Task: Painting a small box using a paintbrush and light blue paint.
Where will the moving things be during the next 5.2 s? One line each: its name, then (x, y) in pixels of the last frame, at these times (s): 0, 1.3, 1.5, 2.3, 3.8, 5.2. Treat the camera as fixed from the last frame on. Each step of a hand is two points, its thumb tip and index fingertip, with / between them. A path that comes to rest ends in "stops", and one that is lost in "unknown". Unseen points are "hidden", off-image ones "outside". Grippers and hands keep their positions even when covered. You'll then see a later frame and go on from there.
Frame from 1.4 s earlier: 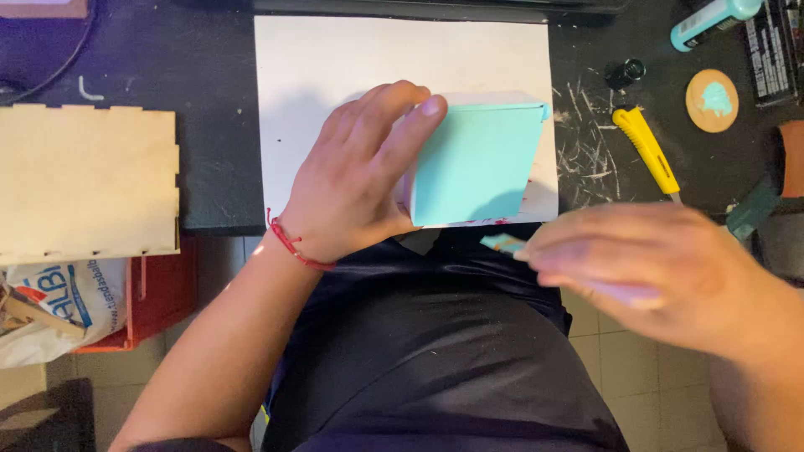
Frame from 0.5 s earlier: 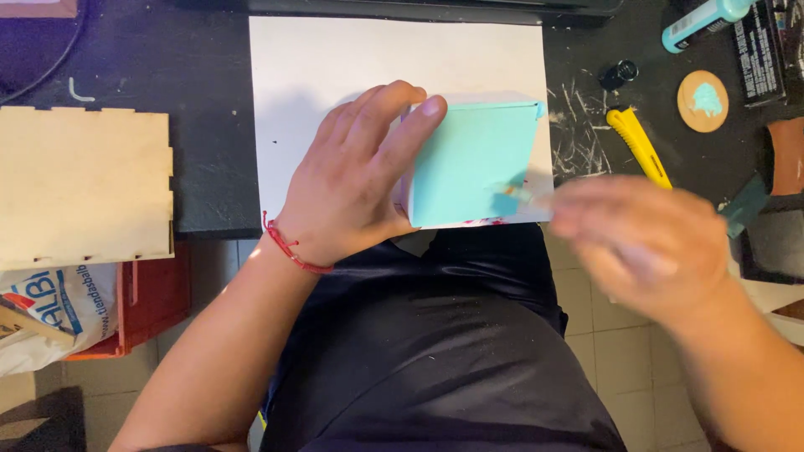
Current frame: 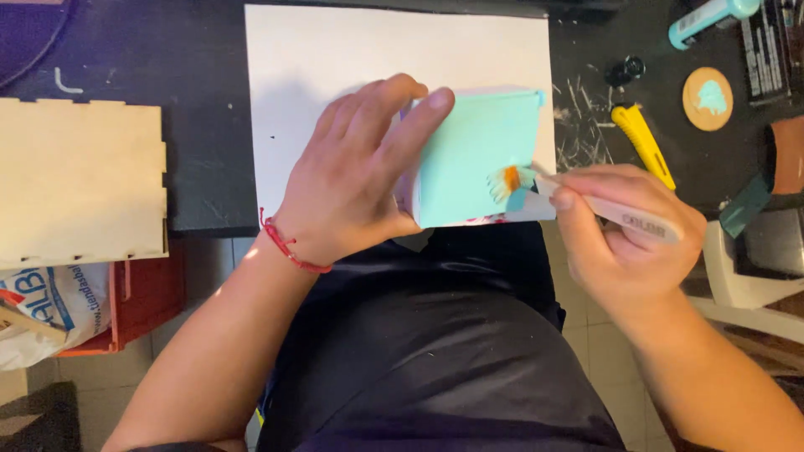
small white and light blue box: (475, 157) (476, 157) (477, 159) (477, 158) (442, 126) (487, 368)
flat paintbrush with wooden handle: (584, 205) (544, 273) (558, 300) (579, 264) outside outside
left hand: (453, 208)/(440, 99) (454, 199)/(441, 96) (446, 196)/(440, 101) (449, 216)/(444, 106) (412, 202)/(341, 10) outside/(420, 265)
right hand: (560, 183)/(565, 182) (547, 292)/(517, 269) (544, 301)/(531, 290) (589, 285)/(554, 262) (790, 73)/(786, 76) outside/(719, 447)

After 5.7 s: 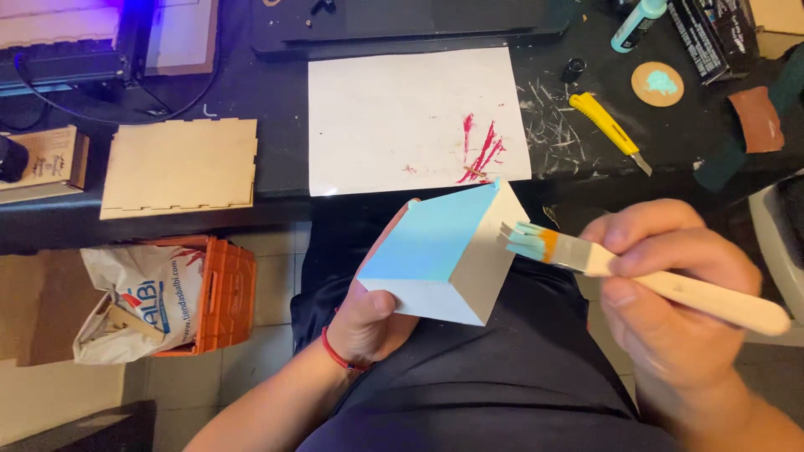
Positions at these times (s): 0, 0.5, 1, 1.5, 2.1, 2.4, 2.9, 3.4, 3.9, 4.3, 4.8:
small white and light blue box: (443, 254) (431, 259) (431, 260) (428, 267) (427, 277) (427, 287) (433, 291) (418, 293) stops
flat paintbrush with wooden handle: (641, 277) (595, 274) (597, 239) (578, 300) (620, 298) (593, 335) (673, 247) (737, 46) (732, 41) (744, 47) (720, 46)
left hand: (389, 301)/(417, 210) (379, 311)/(408, 213) (387, 308)/(407, 212) (371, 302)/(409, 223) (355, 289)/(425, 235) (356, 291)/(428, 245) (360, 294)/(435, 248) (355, 285)/(417, 260) (363, 281)/(424, 255) (358, 284)/(414, 263) (357, 285)/(418, 262)
right hand: (613, 286)/(625, 269) (568, 279)/(583, 265) (561, 242)/(577, 236) (544, 311)/(549, 296) (573, 306)/(584, 287) (547, 346)/(548, 324) (651, 250)/(631, 242) (738, 45)/(726, 50) (737, 38)/(713, 50) (745, 57)/(728, 51) (727, 51)/(711, 51)

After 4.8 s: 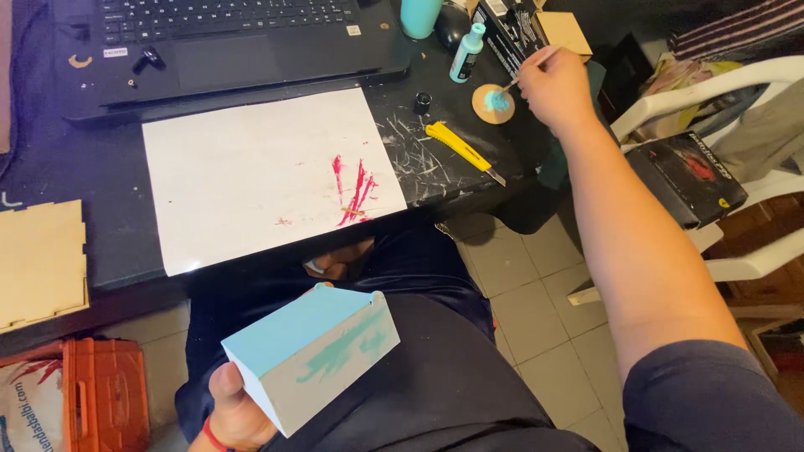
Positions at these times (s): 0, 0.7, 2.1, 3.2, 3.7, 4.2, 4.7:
small white and light blue box: (310, 355) (309, 355) (308, 354) (291, 320) stops
flat paintbrush with wooden handle: (528, 72) (530, 62) (530, 71) (405, 332) (424, 344) (433, 303) (434, 286)
left hand: (232, 370)/(306, 319) (232, 368)/(307, 313) (229, 367)/(303, 314) (213, 368)/(275, 288) (226, 384)/(268, 284) (235, 383)/(266, 281) (236, 384)/(262, 279)
right hand: (533, 75)/(523, 75) (530, 67)/(519, 67) (535, 53)/(527, 72) (395, 345)/(379, 311) (425, 364)/(404, 329) (450, 311)/(423, 291) (440, 292)/(420, 273)

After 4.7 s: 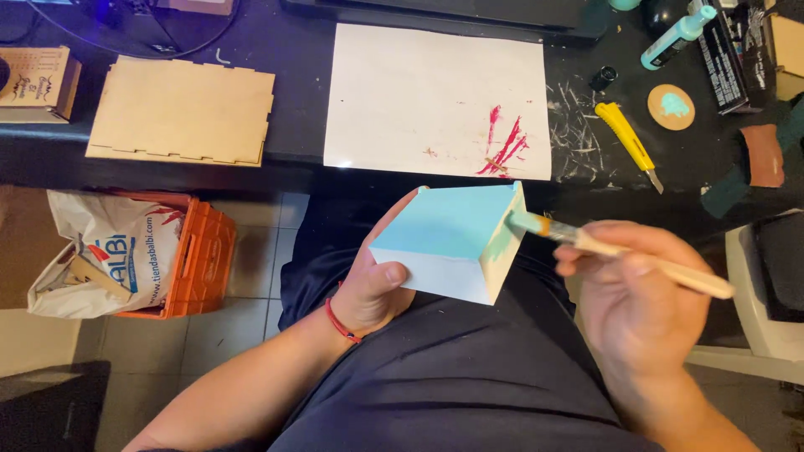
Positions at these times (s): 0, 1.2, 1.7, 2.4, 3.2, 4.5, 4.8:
small white and light blue box: (450, 240) (455, 242) (455, 242) (454, 247) (457, 250) stops
flat paintbrush with wooden handle: (616, 252) (635, 289) (659, 297) (617, 231) (624, 245) (637, 229) (633, 261)
left hand: (401, 269)/(424, 193) (412, 275)/(423, 193) (417, 273)/(422, 194) (411, 281)/(426, 196) (416, 282)/(432, 197) (410, 276)/(446, 200) (406, 275)/(446, 200)
right hand: (624, 260)/(600, 236) (653, 303)/(614, 280) (666, 309)/(627, 282) (606, 225)/(586, 212) (608, 239)/(586, 231) (624, 221)/(606, 212) (618, 257)/(607, 235)

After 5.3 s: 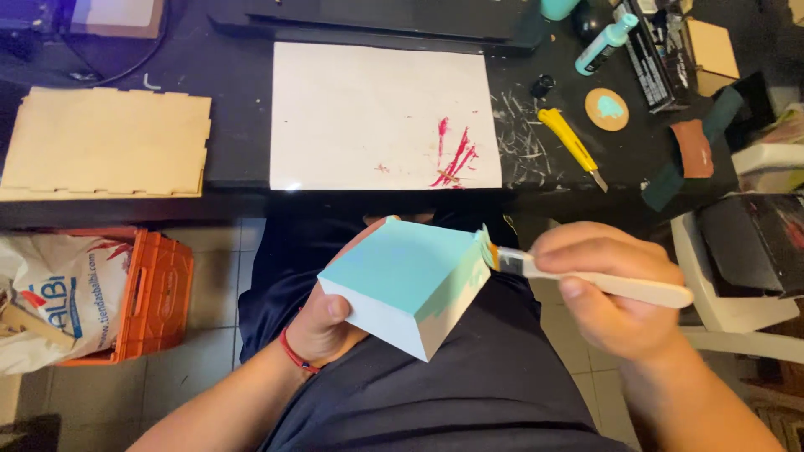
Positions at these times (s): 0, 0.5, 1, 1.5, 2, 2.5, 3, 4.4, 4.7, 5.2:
small white and light blue box: (406, 284) (409, 294) (410, 301) (409, 300) (410, 304) (407, 299) (404, 297) (402, 292) (405, 291) (409, 282)
flat paintbrush with wooden handle: (584, 275) (607, 236) (638, 242) (621, 315) (637, 286) (625, 331) (619, 304) (545, 368) (577, 347) (567, 285)
left hand: (343, 309)/(398, 225) (341, 305)/(403, 231) (333, 296)/(410, 235) (334, 298)/(415, 239) (334, 300)/(417, 243) (332, 297)/(411, 239) (328, 297)/(407, 236) (331, 290)/(402, 233) (336, 294)/(402, 230) (355, 308)/(388, 223)
right hand: (564, 278)/(541, 265) (588, 236)/(568, 220) (628, 252)/(606, 223) (634, 352)/(604, 326) (625, 312)/(587, 284) (608, 367)/(581, 326) (585, 298)/(576, 286) (514, 379)/(510, 353) (547, 328)/(535, 321) (544, 274)/(536, 268)

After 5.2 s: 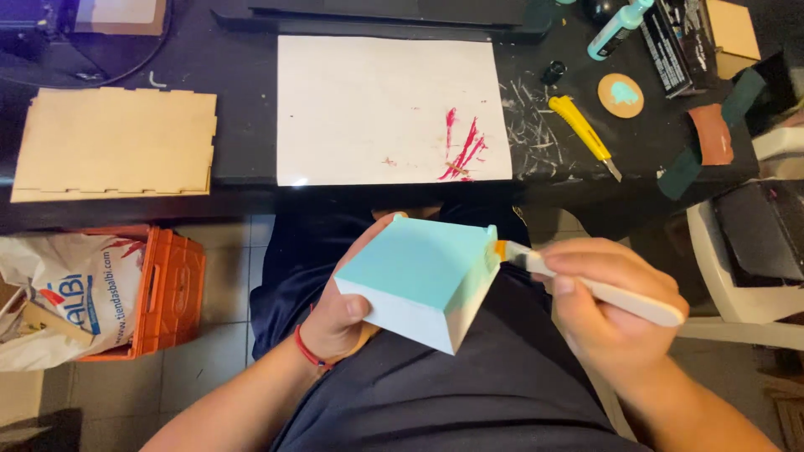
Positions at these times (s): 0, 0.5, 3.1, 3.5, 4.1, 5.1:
small white and light blue box: (418, 279) (429, 277) hidden hidden (398, 253) (408, 269)
flat paintbrush with wooden handle: (582, 281) (593, 344) (685, 93) (726, 88) (551, 300) (584, 339)
left hand: (365, 306)/(396, 219) (383, 315)/(399, 213) unknown
right hand: (558, 269)/(550, 263) (567, 348)/(548, 337) (682, 82)/(676, 96) (741, 78)/(718, 85) (540, 316)/(534, 292) (560, 354)/(551, 331)

